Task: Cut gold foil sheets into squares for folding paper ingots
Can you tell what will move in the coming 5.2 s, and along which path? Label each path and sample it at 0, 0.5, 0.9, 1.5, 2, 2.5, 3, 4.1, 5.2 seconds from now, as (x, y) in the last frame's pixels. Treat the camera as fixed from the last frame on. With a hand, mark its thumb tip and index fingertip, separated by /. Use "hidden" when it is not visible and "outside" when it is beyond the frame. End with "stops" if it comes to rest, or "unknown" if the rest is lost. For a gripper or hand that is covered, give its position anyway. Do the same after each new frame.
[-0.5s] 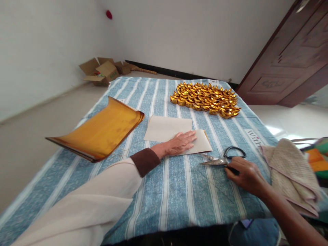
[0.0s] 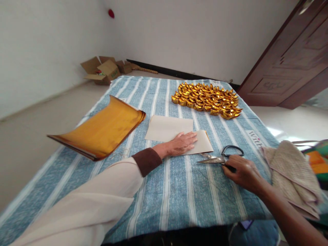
black-handled scissors: (221, 160) (208, 157) (204, 157) (203, 157) (202, 159) (228, 157) (241, 146) stops
small gold foil squares with white backing: (199, 142) (199, 142) (199, 142) (199, 142) (199, 143) (198, 142) (196, 142) (195, 145) (191, 141)
left hand: (193, 147)/(199, 141) (194, 148)/(199, 142) (194, 148)/(199, 142) (194, 147)/(199, 142) (194, 148)/(198, 142) (195, 151)/(199, 142) (193, 156)/(194, 149) (178, 138)/(177, 133) (174, 137)/(173, 122)
right hand: (226, 164)/(228, 170) (211, 161)/(214, 168) (207, 161)/(209, 166) (206, 161)/(208, 167) (205, 163)/(208, 169) (231, 162)/(231, 168) (230, 149)/(231, 147) (203, 136)/(203, 136) (202, 125)/(202, 129)

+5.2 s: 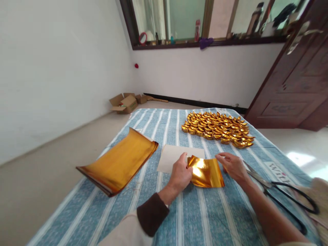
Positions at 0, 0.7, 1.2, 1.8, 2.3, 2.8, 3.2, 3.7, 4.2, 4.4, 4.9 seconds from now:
small gold foil squares with white backing: (206, 172) (163, 133) (160, 133) stops
gold foil sheet with white backing: (175, 156) (175, 156) (187, 161) (197, 186) (193, 200) (194, 213) (192, 194) (191, 177) (190, 170) stops
left hand: (188, 167)/(186, 151) (155, 130)/(155, 126) (179, 157)/(183, 153) (187, 183)/(195, 171) (178, 178)/(177, 182) (172, 184)/(177, 171) (180, 216)/(185, 188) (177, 179)/(173, 161) (189, 190)/(194, 184) (197, 204)/(196, 186) (199, 208)/(197, 186)
right hand: (216, 155)/(216, 158) (216, 163)/(212, 159) (206, 159)/(200, 157) (224, 166)/(217, 161) (232, 185)/(214, 175) (207, 205)/(207, 211) (209, 194)/(206, 199) (208, 180)/(209, 168) (207, 181)/(205, 177) stops

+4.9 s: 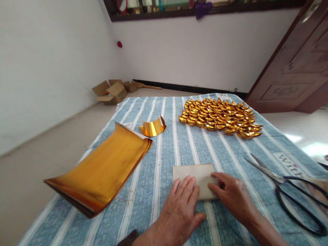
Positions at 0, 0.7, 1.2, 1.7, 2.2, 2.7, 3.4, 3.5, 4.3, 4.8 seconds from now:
left hand: (206, 215)/(201, 189) (204, 212)/(201, 190) (204, 211)/(201, 189) (206, 211)/(201, 188) (206, 226)/(199, 187) (207, 242)/(204, 192) (180, 241)/(187, 202) (178, 241)/(185, 203) (168, 225)/(178, 206) (170, 209)/(178, 195)
right hand: (213, 182)/(208, 176) (212, 182)/(208, 177) (212, 181)/(209, 176) (212, 183)/(212, 188) (204, 188)/(209, 191) (213, 193)/(211, 187) (216, 191)/(212, 183) (216, 190)/(212, 183) (237, 191)/(224, 185) unknown

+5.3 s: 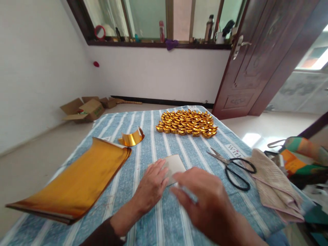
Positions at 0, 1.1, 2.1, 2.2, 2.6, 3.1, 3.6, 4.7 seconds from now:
black-handled scissors: (227, 163) (208, 167) (205, 173) (204, 174) (201, 176) (210, 170) (206, 168) (206, 170)
left hand: (164, 178)/(169, 171) (172, 171)/(168, 156) (174, 176)/(175, 169) (178, 182)/(181, 174) (180, 186)/(184, 176) (177, 184)/(181, 169) (176, 180)/(178, 167) (177, 182)/(179, 167)

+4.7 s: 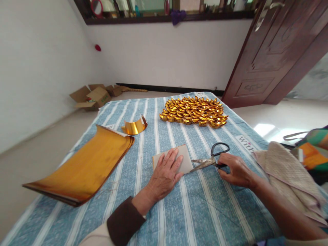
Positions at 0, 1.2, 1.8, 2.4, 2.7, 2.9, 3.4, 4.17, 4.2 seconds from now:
black-handled scissors: (211, 162) (211, 159) (201, 160) (198, 161) (197, 162) (198, 159) stops
gold foil sheet with white backing: (173, 160) (174, 161) (171, 160) (166, 162) (166, 161) (169, 157) (170, 155) hidden hidden
left hand: (179, 172)/(182, 158) (177, 170)/(177, 156) (171, 163)/(172, 153) (176, 174)/(178, 162) (177, 172)/(180, 161) (178, 167)/(182, 157) (179, 163)/(182, 155) unknown
right hand: (222, 169)/(222, 169) (221, 166)/(222, 168) (213, 166)/(213, 167) (209, 167)/(209, 169) (205, 165)/(206, 168) (205, 162)/(206, 165) (205, 160)/(207, 164) (203, 160)/(208, 168) (203, 160)/(208, 168)

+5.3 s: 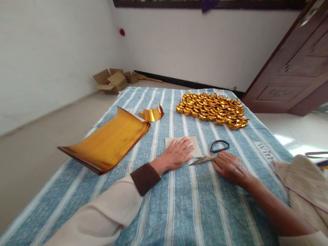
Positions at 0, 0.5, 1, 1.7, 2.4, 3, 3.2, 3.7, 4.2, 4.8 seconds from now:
black-handled scissors: (211, 157) (209, 159) (209, 160) (206, 159) (203, 160) (199, 161) (200, 161) (196, 161) (193, 163) (189, 161)
right hand: (215, 160)/(219, 169) (214, 160)/(217, 170) (214, 162)/(218, 172) (211, 161)/(215, 170) (208, 162)/(210, 171) (204, 163)/(207, 172) (204, 164)/(208, 174) (200, 164)/(204, 174) (197, 165)/(199, 174) (193, 165)/(195, 173)

